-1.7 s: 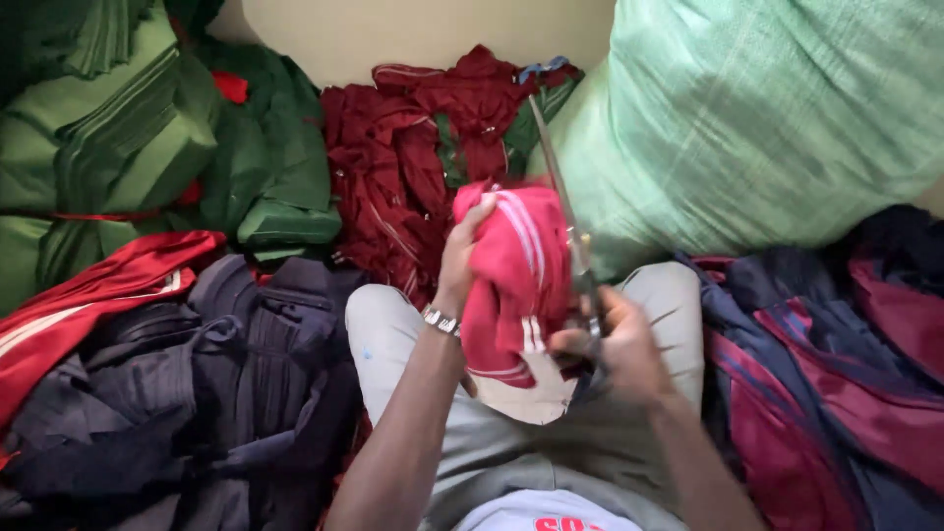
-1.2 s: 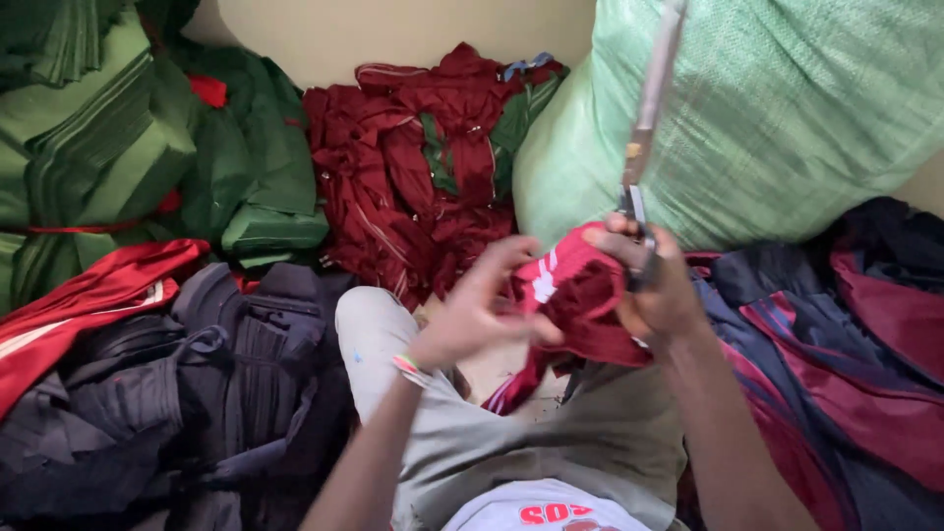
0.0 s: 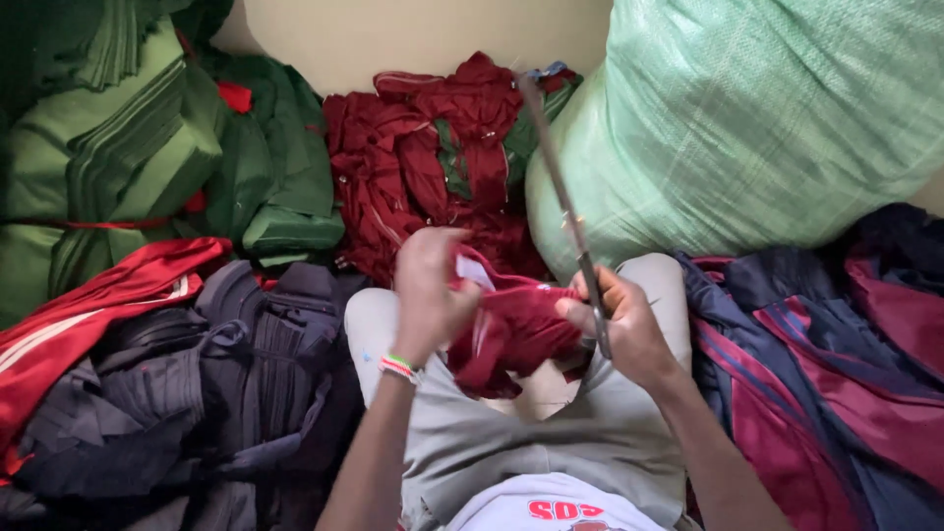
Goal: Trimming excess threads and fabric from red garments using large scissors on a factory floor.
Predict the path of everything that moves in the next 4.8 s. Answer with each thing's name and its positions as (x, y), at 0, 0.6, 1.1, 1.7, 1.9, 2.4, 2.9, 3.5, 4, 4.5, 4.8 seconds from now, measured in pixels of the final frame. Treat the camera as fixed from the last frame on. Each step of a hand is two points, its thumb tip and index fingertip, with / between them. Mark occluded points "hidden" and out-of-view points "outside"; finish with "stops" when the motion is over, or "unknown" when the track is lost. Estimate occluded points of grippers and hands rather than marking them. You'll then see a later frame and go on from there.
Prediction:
large metal scissors with black handles: (575, 236) (637, 181) (550, 253) (571, 342) (569, 343) (548, 236) (582, 208) (586, 263) (580, 355) (596, 323) (535, 259)
red track pants with white stripes: (512, 324) (555, 317) (516, 345) (511, 356) (509, 353) (516, 347) (558, 346) (545, 367) (517, 358) (532, 365) (507, 332)
left hand: (482, 279)/(487, 246) (554, 332)/(559, 312) (522, 325)/(525, 321) (501, 313)/(502, 296) (498, 313)/(499, 297) (542, 326)/(546, 326) (550, 347)/(554, 299) (551, 344)/(550, 336) (514, 335)/(513, 318) (530, 337)/(528, 334) (627, 387)/(608, 397)
right hand: (553, 308)/(572, 304) (580, 281)/(611, 265) (529, 322)/(550, 319) (565, 444)/(609, 400) (564, 442)/(609, 396) (530, 341)/(567, 326) (561, 310)/(583, 295) (559, 353)/(577, 328) (570, 463)/(620, 413) (595, 392)/(610, 397) (568, 305)/(555, 290)

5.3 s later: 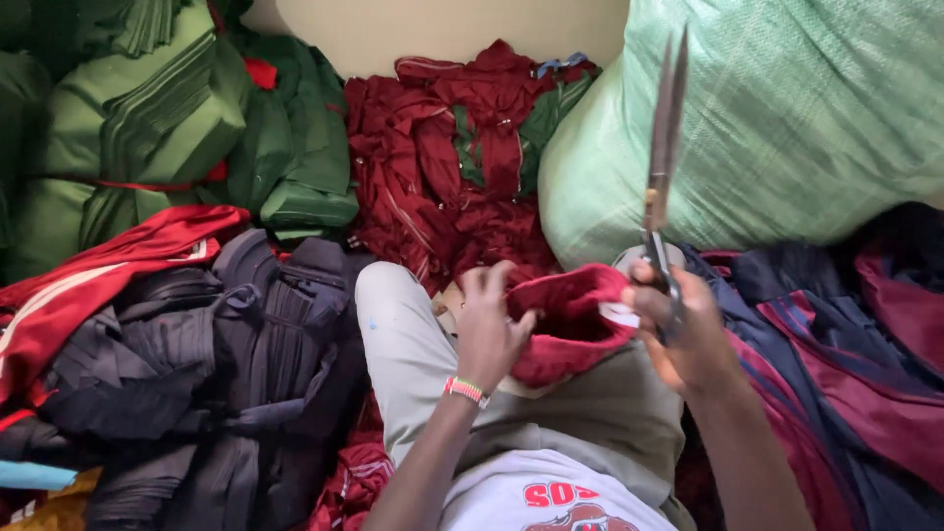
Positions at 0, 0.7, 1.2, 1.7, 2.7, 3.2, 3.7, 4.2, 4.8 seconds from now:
large metal scissors with black handles: (653, 204) (531, 195) (494, 227) (491, 230) (525, 264) (551, 266) (515, 280) (526, 247) (505, 250)
red track pants with white stripes: (568, 324) (528, 340) (500, 335) (499, 338) (497, 326) (509, 323) (504, 325) (497, 318) (501, 333)
left hand: (533, 311)/(513, 282) (499, 340)/(454, 308) (455, 295)/(452, 269) (451, 280)/(455, 283) (416, 296)/(422, 291) (438, 295)/(444, 294) (423, 297)/(430, 296) (453, 283)/(443, 252) (474, 271)/(475, 267)
right hand: (634, 299)/(640, 278) (534, 263)/(546, 248) (492, 291)/(509, 285) (494, 294)/(516, 288) (568, 312)/(597, 282) (593, 319)/(628, 291) (581, 297)/(579, 273) (539, 308)/(571, 301) (511, 301)/(531, 305)

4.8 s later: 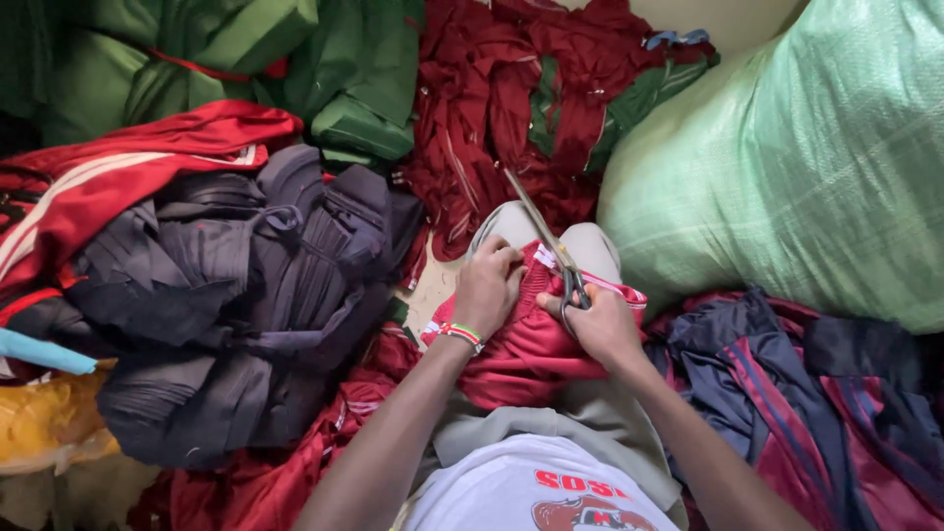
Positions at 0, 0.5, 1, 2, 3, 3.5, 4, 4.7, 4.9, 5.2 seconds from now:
large metal scissors with black handles: (559, 252) (604, 313) (588, 313) (550, 200) (572, 302) (574, 303) (606, 330) (580, 314) (577, 310) (584, 273)
red track pants with white stripes: (534, 339) (533, 335) (533, 333) (524, 332) (525, 335) (528, 334) (529, 338) (530, 340) (531, 340) (516, 332)
left hand: (520, 267)/(521, 263) (484, 257)/(492, 256) (485, 252)/(487, 254) (493, 241)/(493, 251) (486, 251)/(488, 252) (480, 250)/(485, 251) (488, 260)/(490, 228) (487, 262)/(492, 255) (480, 264)/(487, 256) (429, 273)/(405, 258)
right hand: (552, 309)/(572, 318) (607, 384)/(656, 376) (607, 381)/(647, 376) (544, 269)/(557, 265) (604, 371)/(622, 354) (607, 365)/(632, 345) (599, 399)/(650, 397) (600, 387)/(629, 369) (606, 381)/(623, 367) (576, 342)/(615, 345)

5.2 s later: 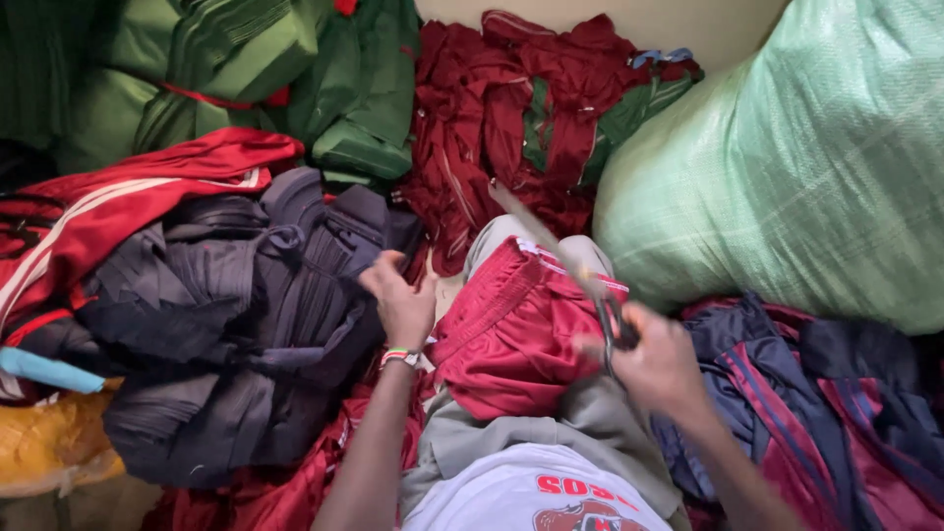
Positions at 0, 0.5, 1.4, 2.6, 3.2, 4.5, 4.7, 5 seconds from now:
large metal scissors with black handles: (584, 277) (569, 153) (784, 392) (766, 507) (771, 487) (778, 485) (786, 482) (797, 481)
red track pants with white stripes: (519, 336) (531, 312) (690, 333) (716, 338) (710, 339) (693, 330) stops
left hand: (433, 281)/(410, 267) (453, 286)/(451, 269) (571, 348)/(584, 333) (704, 373)/(716, 366) (683, 378)/(690, 376) (675, 385)/(674, 372) (667, 375)/(670, 372) (666, 371)/(667, 370)
right hand: (577, 345)/(616, 347) (594, 217)/(600, 212) (728, 443)/(750, 444) outside outside outside outside outside

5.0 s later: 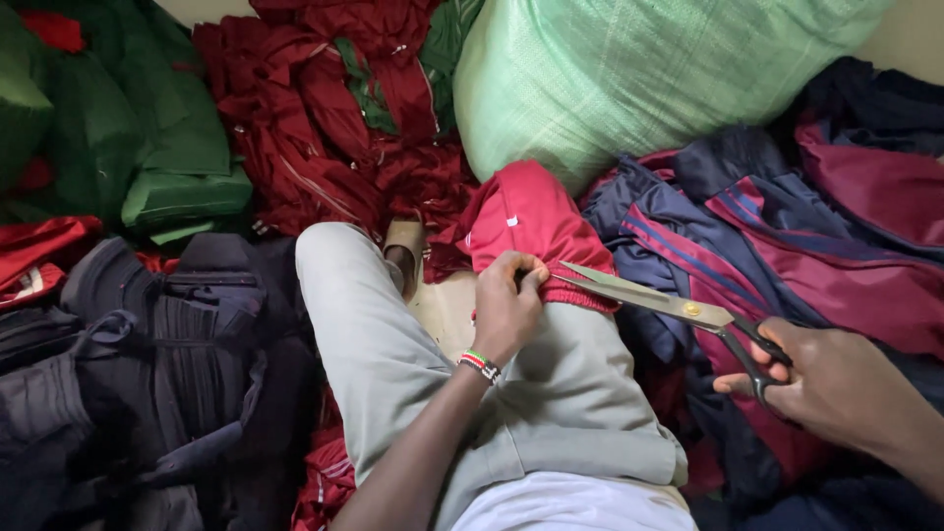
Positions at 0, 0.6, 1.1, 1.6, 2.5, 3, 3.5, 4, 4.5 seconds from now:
large metal scissors with black handles: (690, 310) (667, 300) (667, 303) (599, 238) (651, 288) (653, 304) (654, 288) (662, 292) (639, 296)
left hand: (539, 274)/(540, 274) (531, 282)/(537, 278) (535, 276)/(538, 275) (468, 279)/(472, 280) (512, 292)/(518, 281) (500, 291)/(505, 277) (510, 295)/(514, 282) (505, 294)/(509, 289) (499, 291)/(503, 284)
right hand: (729, 396)/(780, 372) (722, 378)/(753, 357) (748, 380)/(763, 340) (602, 317)/(647, 299) (676, 360)/(711, 349) (700, 378)/(748, 346) (700, 374)/(751, 345) (710, 377)/(761, 332) (713, 361)/(722, 316)

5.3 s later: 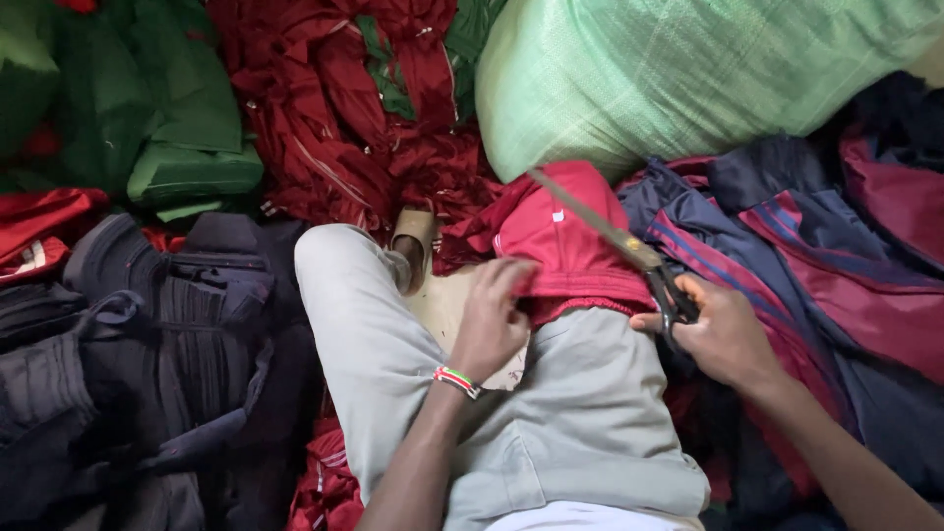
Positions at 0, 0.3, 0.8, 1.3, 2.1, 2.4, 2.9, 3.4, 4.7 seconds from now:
large metal scissors with black handles: (634, 246) (671, 285) (721, 340) (727, 325) (668, 268) (766, 390) (670, 229) (438, 217) (495, 205)
red track pants with white stripes: (563, 243) (581, 237) (586, 237) (589, 249) (588, 256) (619, 352) (610, 351) (580, 320) (607, 319)
left hand: (514, 314)/(532, 269) (587, 287)/(591, 274) (595, 277)/(601, 271) (503, 304)/(517, 280) (558, 341)/(561, 319) (667, 493)/(687, 477) (549, 291)/(553, 275) (402, 279)/(397, 271) (457, 241)/(466, 207)
right hand: (635, 325)/(679, 324) (656, 358)/(681, 356) (718, 418)/(759, 411) (730, 403)/(779, 397) (678, 351)/(685, 335) (770, 484)/(767, 442) (639, 308)/(658, 290) (472, 264)/(473, 258) (489, 260)/(510, 273)

